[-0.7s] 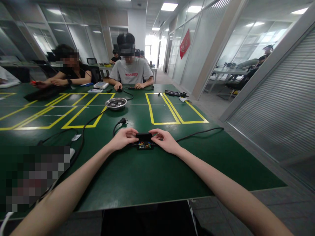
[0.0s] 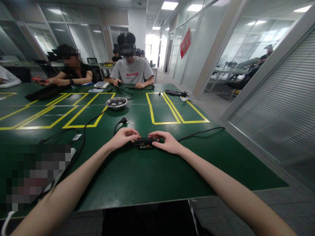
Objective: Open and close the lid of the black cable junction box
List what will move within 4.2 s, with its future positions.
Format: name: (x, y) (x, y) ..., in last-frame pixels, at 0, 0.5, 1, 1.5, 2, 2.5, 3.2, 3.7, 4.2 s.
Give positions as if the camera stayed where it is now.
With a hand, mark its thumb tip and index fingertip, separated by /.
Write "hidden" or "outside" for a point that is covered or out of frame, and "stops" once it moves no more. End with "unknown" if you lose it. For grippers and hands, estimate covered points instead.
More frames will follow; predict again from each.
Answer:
black junction box base: (145, 147) (145, 147) (144, 147) (145, 148) (148, 147) (148, 146) (149, 142) stops
left hand: (140, 137)/(139, 137) (141, 140)/(139, 139) (142, 140)/(141, 141) (143, 139)/(142, 142) (146, 140)/(143, 144) (148, 151)/(141, 144) (145, 144)/(145, 138) (146, 146)/(148, 139) (147, 145)/(146, 139)
right hand: (152, 144)/(147, 137) (154, 148)/(148, 141) (151, 146)/(148, 142) (149, 150)/(148, 144) (149, 150)/(148, 145) (150, 149)/(145, 138) (150, 145)/(149, 138) stops

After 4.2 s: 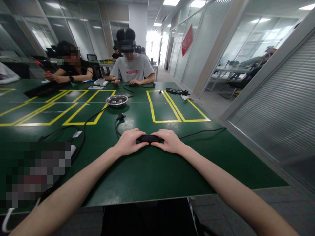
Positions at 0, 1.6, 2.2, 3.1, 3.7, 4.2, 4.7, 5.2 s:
black junction box lid: (150, 138) hidden (199, 117) (201, 119) (202, 118) (200, 119) (158, 134) (149, 136)
black junction box base: (150, 141) hidden (198, 120) (196, 125) (195, 123) (194, 123) (160, 146) (152, 151)
circuit board with black power cable: hidden hidden hidden (198, 123) (201, 120) (200, 121) (160, 139) (153, 142)

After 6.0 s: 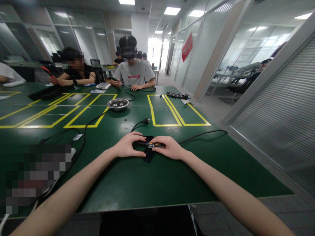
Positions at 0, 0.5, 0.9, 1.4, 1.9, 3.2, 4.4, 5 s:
circuit board with black power cable: (154, 145) (154, 146) (152, 144) (152, 147) (151, 146) (146, 142) (145, 140) (144, 149)
left hand: (145, 156)/(147, 142) (144, 153)/(148, 138) (148, 159)/(148, 142) (150, 156)/(150, 138) (149, 153)/(150, 144) (147, 147)/(146, 137) (132, 129)/(124, 141) (134, 133)/(124, 143)
right hand: (152, 149)/(149, 145) (151, 150)/(150, 147) (150, 147)/(150, 146) (152, 150)/(149, 145) (151, 149)/(149, 144) (154, 142)/(155, 143) (158, 136)/(164, 143) (157, 142)/(164, 148)

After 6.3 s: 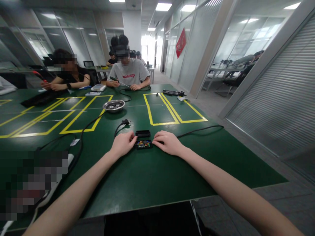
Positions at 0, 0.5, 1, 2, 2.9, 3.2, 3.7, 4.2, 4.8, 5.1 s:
black junction box lid: (143, 134) (143, 135) (144, 137) (143, 141) (145, 142) (146, 144) (147, 145) (144, 143) (148, 145) (150, 147)
black junction box base: (144, 147) (144, 148) (144, 148) (143, 148) (145, 147) (147, 148) (147, 149) (148, 148) (149, 149) (150, 151)
left hand: (136, 137)/(133, 141) (136, 137)/(138, 140) (138, 139)/(137, 133) (138, 151)/(141, 138) (141, 148)/(143, 142) (145, 149)/(144, 145) (146, 151)/(145, 145) (148, 146)/(142, 150) (148, 151)/(144, 147) (149, 153)/(145, 149)
right hand: (152, 141)/(151, 142) (152, 142)/(146, 139) (152, 139)/(147, 130) (149, 145)/(144, 140) (151, 149)/(145, 141) (150, 148)/(145, 143) (148, 151)/(144, 144) (153, 147)/(145, 143) (150, 151)/(150, 146) (151, 153)/(153, 149)

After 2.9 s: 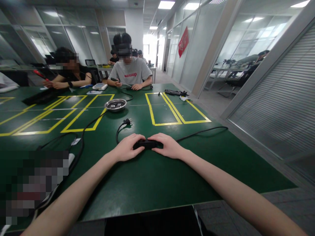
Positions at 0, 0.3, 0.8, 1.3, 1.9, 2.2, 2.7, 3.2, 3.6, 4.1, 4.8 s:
black junction box lid: (147, 142) (148, 145) (149, 146) (146, 143) (151, 146) (152, 147) (149, 143) (196, 111) (195, 117) (201, 115) (198, 118)
black junction box base: (147, 147) (148, 148) (149, 150) (149, 148) (151, 150) (152, 151) (151, 148) (195, 114) (194, 120) (199, 117) (194, 122)
left hand: (143, 148)/(145, 142) (147, 150)/(146, 145) (148, 151)/(147, 146) (150, 147)/(144, 150) (150, 152)/(145, 147) (151, 153)/(147, 149) (149, 147)/(149, 141) (148, 149)/(153, 144) (148, 150)/(152, 146) stops
right hand: (153, 150)/(147, 141) (152, 149)/(147, 143) (150, 151)/(146, 144) (155, 148)/(147, 144) (152, 152)/(152, 146) (153, 153)/(155, 149) (153, 150)/(146, 140) (191, 113)/(194, 108) (191, 119)/(196, 116) (196, 117)/(202, 114) (195, 119)/(198, 118)

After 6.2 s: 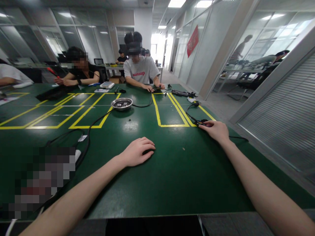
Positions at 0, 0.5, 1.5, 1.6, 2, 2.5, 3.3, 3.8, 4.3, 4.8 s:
black junction box lid: (205, 121) (206, 122) (202, 124) (202, 124) (165, 144) (159, 149) (154, 139) (154, 140) (153, 139) (152, 138)
black junction box base: (202, 126) (202, 126) (194, 128) (194, 128) (165, 158) (159, 164) (155, 156) stops
circuit board with black power cable: (205, 123) (206, 123) (204, 126) (203, 127) (167, 149) (161, 153) (160, 149) (152, 149) stops
left hand: (153, 152)/(156, 152) (153, 153)/(156, 153) (153, 153)/(156, 153) (154, 153)/(156, 153) (155, 156)/(159, 144) (153, 162)/(156, 151) (151, 156)/(151, 141) (148, 155)/(150, 146) (148, 152)/(147, 143) (143, 139)/(136, 147)

